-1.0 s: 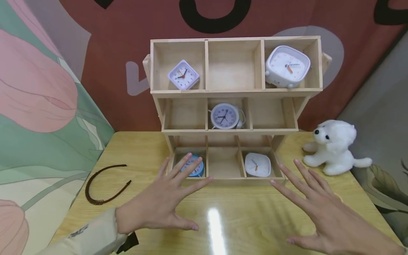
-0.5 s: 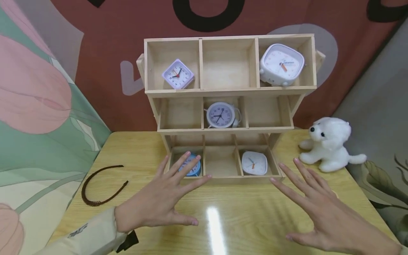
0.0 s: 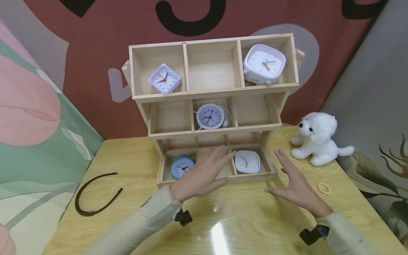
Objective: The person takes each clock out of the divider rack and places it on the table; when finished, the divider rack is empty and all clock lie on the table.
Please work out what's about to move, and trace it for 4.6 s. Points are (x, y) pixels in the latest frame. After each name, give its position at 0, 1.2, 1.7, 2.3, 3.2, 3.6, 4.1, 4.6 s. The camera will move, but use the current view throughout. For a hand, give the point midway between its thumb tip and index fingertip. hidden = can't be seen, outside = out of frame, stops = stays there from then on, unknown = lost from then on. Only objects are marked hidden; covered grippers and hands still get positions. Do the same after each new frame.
flat white rounded-square clock: (247, 162) (252, 163) (252, 163) (259, 181) (255, 205) stops
left hand: (235, 166) (257, 165) (259, 164) (269, 189) (262, 212) (261, 210) (198, 162) (193, 167)

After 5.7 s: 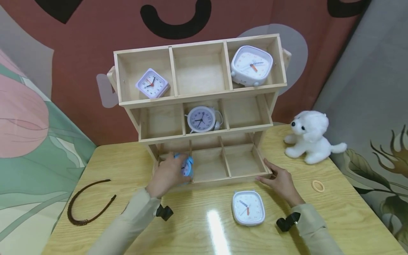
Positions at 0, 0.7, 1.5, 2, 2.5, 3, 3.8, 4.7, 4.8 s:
blue twin-bell alarm clock: (182, 167) (207, 205) (212, 211) (209, 211) stops
white twin-bell alarm clock: (202, 119) (202, 119) (202, 119) (202, 119) (207, 118) (209, 118) (209, 115) (209, 125) (207, 129)
left hand: (192, 168) (217, 209) (221, 202) (212, 133) (212, 117) (212, 119) (216, 113) (217, 120) (216, 127)

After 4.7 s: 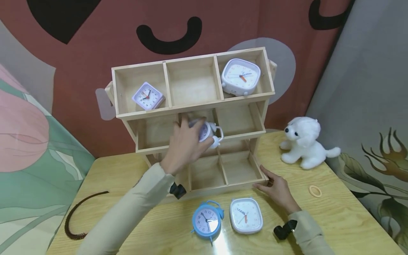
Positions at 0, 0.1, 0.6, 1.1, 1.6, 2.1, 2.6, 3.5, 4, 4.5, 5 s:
white twin-bell alarm clock: (202, 132) (201, 136) (171, 204) (167, 222) (170, 221) (166, 221) stops
small lavender square clock: (147, 97) (147, 97) (147, 97) (147, 97) (147, 97) (147, 97) (149, 94) (143, 89) (140, 171) (131, 223) (136, 224)
left hand: (211, 127) (210, 134) (184, 203) (176, 222) (179, 222) (155, 153) (158, 90) (151, 89) (149, 171) (136, 226) (143, 229)

